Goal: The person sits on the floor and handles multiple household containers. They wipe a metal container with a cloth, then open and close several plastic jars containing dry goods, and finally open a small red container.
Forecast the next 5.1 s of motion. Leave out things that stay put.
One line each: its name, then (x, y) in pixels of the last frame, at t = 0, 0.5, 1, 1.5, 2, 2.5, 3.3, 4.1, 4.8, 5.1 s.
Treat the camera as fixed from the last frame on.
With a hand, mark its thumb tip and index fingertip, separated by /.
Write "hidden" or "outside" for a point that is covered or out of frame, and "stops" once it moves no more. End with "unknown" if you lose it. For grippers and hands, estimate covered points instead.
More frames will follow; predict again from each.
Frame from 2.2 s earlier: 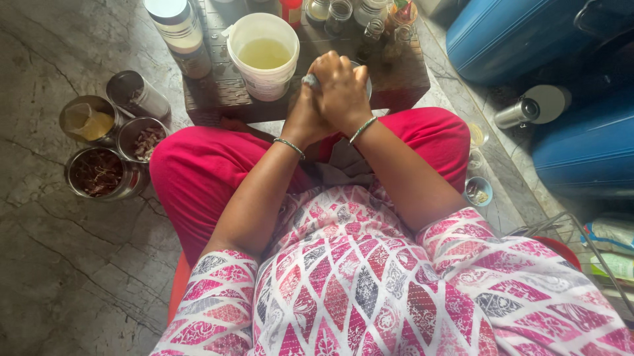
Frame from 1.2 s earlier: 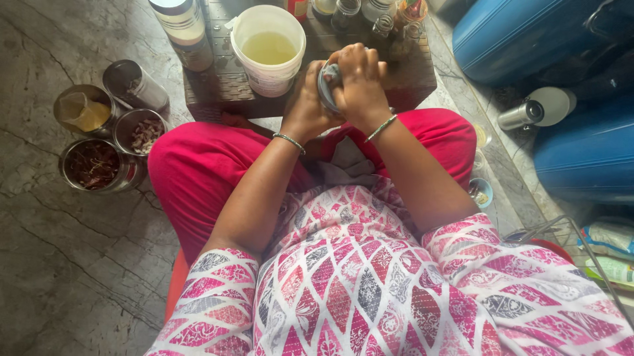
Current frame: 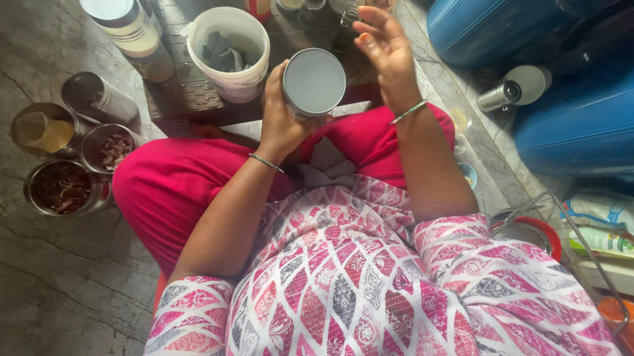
grey-lidded jar with dark contents: (313, 87) (334, 94) outside outside hidden hidden hidden hidden hidden hidden
clear jar full of pale lentils: hidden hidden hidden hidden (426, 130) (419, 128) (419, 131) (414, 94) (350, 115) (347, 130)
large grey jar lid: hidden hidden hidden hidden hidden (401, 125) (401, 125) (403, 137) (404, 146) (395, 159)
left hand: (331, 120)/(286, 63) (344, 134)/(326, 60) (326, 125)/(332, 79) (296, 114)/(310, 74) (297, 119)/(308, 90) (306, 104)/(316, 67) (306, 108)/(314, 77) (332, 92)/(366, 96) (354, 102)/(395, 110) (361, 97)/(397, 113)
right hand: (362, 39)/(364, 12) (327, 137)/(349, 56) outside outside (435, 109)/(444, 98) (398, 137)/(447, 129) (401, 133)/(439, 127) (403, 146)/(467, 20) (383, 157)/(411, 139) (379, 168)/(401, 150)

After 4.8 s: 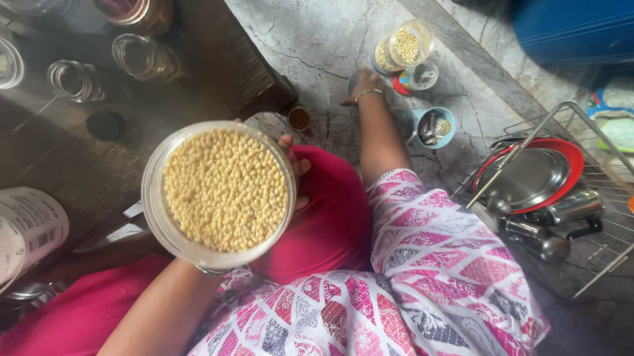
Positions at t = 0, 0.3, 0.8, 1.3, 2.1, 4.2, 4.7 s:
clear jar full of pale lentils: (222, 192) (228, 216) (237, 188) (217, 239) (201, 265) hidden hidden
large grey jar lid: (357, 82) (354, 98) (344, 52) (227, 280) (209, 285) hidden hidden
left hand: (231, 143)/(285, 142) (239, 127)/(297, 128) (177, 175)/(240, 131) (178, 240)/(196, 175) (179, 208)/(192, 163) (137, 187)/(149, 148) (193, 210)/(231, 156)
right hand: (337, 106)/(364, 66) (340, 116)/(358, 82) (323, 105)/(357, 23) (290, 291)/(181, 273) (234, 296)/(161, 216) unknown

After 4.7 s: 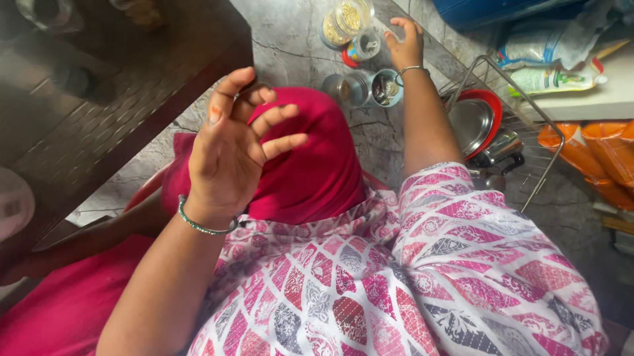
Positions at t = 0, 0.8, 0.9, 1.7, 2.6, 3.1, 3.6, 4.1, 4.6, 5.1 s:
clear jar part-filled with yellow split peas: (346, 22) (332, 48) (342, 31) (299, 78) (309, 84) (304, 107) (294, 119) (225, 154) (177, 174) (243, 125)
large grey jar lid: hidden hidden hidden hidden hidden hidden (374, 97) (260, 91) (216, 164) (262, 76)
left hand: (217, 118)/(247, 79) (322, 108)/(300, 61) (322, 108)/(281, 56) (213, 100)/(274, 71) (235, 77)/(281, 70) (237, 120)/(290, 99) (212, 153)/(247, 94) (246, 261)/(137, 214) (155, 306)/(56, 202) (184, 246)/(169, 145)
right hand: (385, 32)/(393, 18) (347, 43)/(352, 35) (360, 53)/(368, 42) unknown

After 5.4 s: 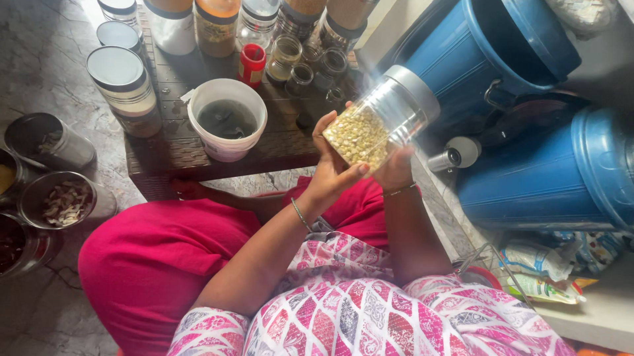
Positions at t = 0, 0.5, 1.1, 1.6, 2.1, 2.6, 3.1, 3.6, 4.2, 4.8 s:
clear jar with a lump of jaggery: (390, 218) (390, 218) (390, 218) (390, 218) (390, 218) (434, 183) (403, 185) (343, 170) (378, 191) (363, 200)
large grey jar lid: (384, 209) (384, 209) (384, 209) (384, 209) (384, 209) (384, 209) (375, 215) (368, 220) (436, 194) (407, 197)
left hand: (366, 165)/(333, 114) (324, 130)/(327, 116) (330, 141)/(334, 135) (362, 167)/(370, 161) (391, 183)/(396, 174) (378, 177)/(375, 151) (355, 184)/(369, 163) (330, 175)/(341, 177) (347, 185)/(353, 170) (353, 240)/(328, 172)

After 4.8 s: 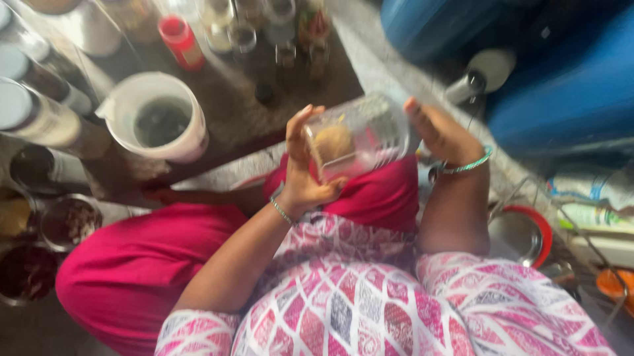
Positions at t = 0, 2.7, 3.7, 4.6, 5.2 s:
small jar of yellow-brown powder: hidden hidden (336, 142) (369, 146) (403, 129)
left hand: (346, 184)/(306, 114) (257, 61)/(253, 41) (339, 113)/(344, 111) (370, 115)/(369, 109) (394, 164)/(403, 98)
right hand: (411, 100)/(403, 118) outside (346, 169)/(361, 124) (358, 152)/(377, 137) (397, 159)/(419, 103)

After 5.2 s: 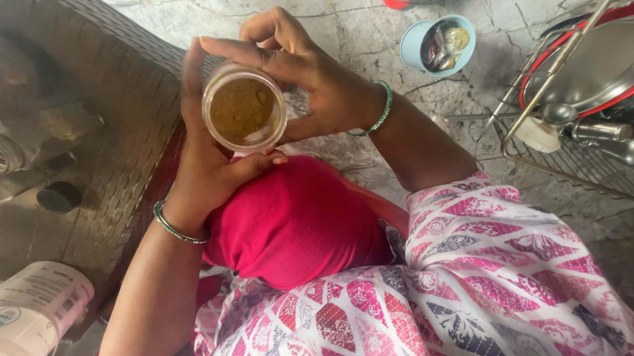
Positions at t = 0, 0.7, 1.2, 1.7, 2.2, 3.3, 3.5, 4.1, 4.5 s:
small jar of yellow-brown powder: (245, 109) (174, 170) (145, 247) (146, 316) (136, 276) (130, 274) (135, 321) outside outside
small grey jar lid: (277, 72) (271, 85) (237, 63) (118, 354) (139, 247) (107, 291) (133, 304) outside outside
left hand: (276, 159)/(198, 63) (232, 181)/(160, 125) (184, 275)/(120, 228) (182, 323)/(123, 286) (168, 281)/(106, 270) (163, 283)/(109, 267) (165, 311)/(97, 307) outside outside
right hand: (274, 153)/(222, 54) (287, 96)/(263, 71) (251, 115)/(207, 47) outside (101, 288)/(134, 233) (156, 297)/(70, 331) (159, 315)/(71, 347) outside outside

